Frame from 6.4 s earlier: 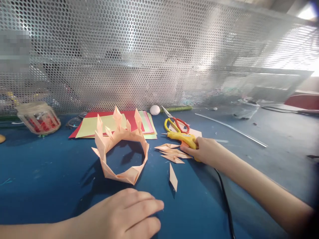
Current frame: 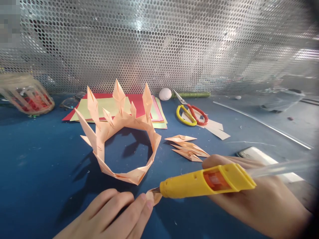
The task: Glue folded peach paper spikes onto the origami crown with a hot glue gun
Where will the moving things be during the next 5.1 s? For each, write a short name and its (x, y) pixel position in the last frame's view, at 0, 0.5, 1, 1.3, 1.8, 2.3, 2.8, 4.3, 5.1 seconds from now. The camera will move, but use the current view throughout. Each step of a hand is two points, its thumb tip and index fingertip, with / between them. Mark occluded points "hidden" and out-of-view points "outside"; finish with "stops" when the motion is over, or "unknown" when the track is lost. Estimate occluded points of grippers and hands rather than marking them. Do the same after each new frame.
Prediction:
yellow hot glue gun: (209, 181) (211, 184) (211, 182) (212, 185) (210, 183) (212, 182) (208, 181) (210, 180) (221, 179)
right hand: (204, 174)/(194, 162) (205, 173)/(207, 176) (205, 174)/(204, 174) (208, 174)/(208, 178) (206, 174)/(206, 180) (209, 172)/(207, 178) (207, 172)/(207, 178) (209, 170)/(203, 172) (217, 168)/(220, 177)

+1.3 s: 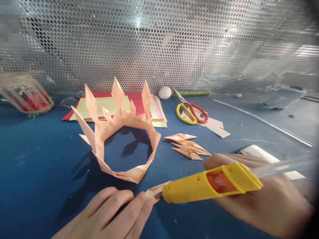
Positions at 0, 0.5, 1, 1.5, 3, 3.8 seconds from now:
yellow hot glue gun: (213, 183) (211, 182) (213, 180) (209, 180) (211, 179) (222, 177)
right hand: (209, 172)/(209, 176) (207, 172)/(207, 179) (210, 170)/(208, 177) (208, 171)/(208, 177) (209, 169)/(204, 171) (218, 167)/(221, 176)

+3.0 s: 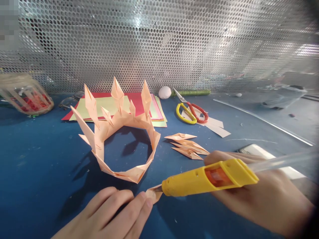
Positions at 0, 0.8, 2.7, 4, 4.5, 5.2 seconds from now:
yellow hot glue gun: (211, 178) (223, 177) (215, 122) (210, 133) stops
folded peach paper spike: (154, 195) (156, 194) (163, 198) (165, 202) stops
left hand: (128, 210)/(149, 200) (127, 213)/(149, 203) (133, 221)/(153, 209) unknown
right hand: (209, 168)/(204, 170) (217, 166)/(220, 175) (214, 136)/(229, 134) (185, 219)/(173, 219) (182, 213)/(165, 213) (178, 196)/(163, 196)

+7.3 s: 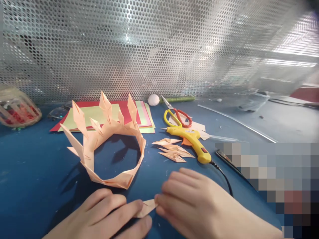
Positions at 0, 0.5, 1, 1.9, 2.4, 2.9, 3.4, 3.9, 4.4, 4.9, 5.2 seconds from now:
yellow hot glue gun: (190, 137) (192, 137) (200, 125) (189, 161) (190, 162) (193, 167) (194, 167) (195, 165) (195, 164) (199, 165) (195, 172)
folded peach paper spike: (148, 207) (150, 200) (152, 194) (151, 196) (151, 196) (151, 197) stops
right hand: (159, 200)/(167, 215) (196, 148)/(203, 154) (201, 141)/(200, 131) (196, 173)/(217, 178) (197, 169)/(214, 177) (201, 165)/(208, 178) (204, 165)/(205, 175) (204, 163)/(211, 175) (205, 163)/(212, 174) (210, 165)/(212, 176) (208, 168)/(207, 180)

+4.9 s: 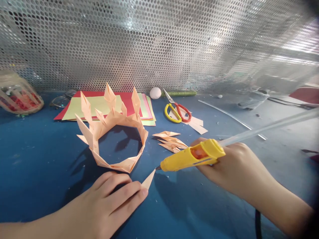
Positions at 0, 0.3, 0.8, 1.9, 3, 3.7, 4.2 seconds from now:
yellow hot glue gun: (194, 155) (190, 161) (189, 159) (188, 162) (189, 158) stops
left hand: (116, 224)/(148, 195) (120, 224)/(148, 195) (125, 225)/(148, 194) (124, 226)/(148, 195) (124, 225)/(148, 195) (114, 208)/(147, 195) (116, 209)/(147, 195)
right hand: (204, 156)/(204, 165) (201, 157)/(199, 167) (202, 157)/(199, 168) (201, 157)/(197, 165) (200, 157)/(201, 168) stops

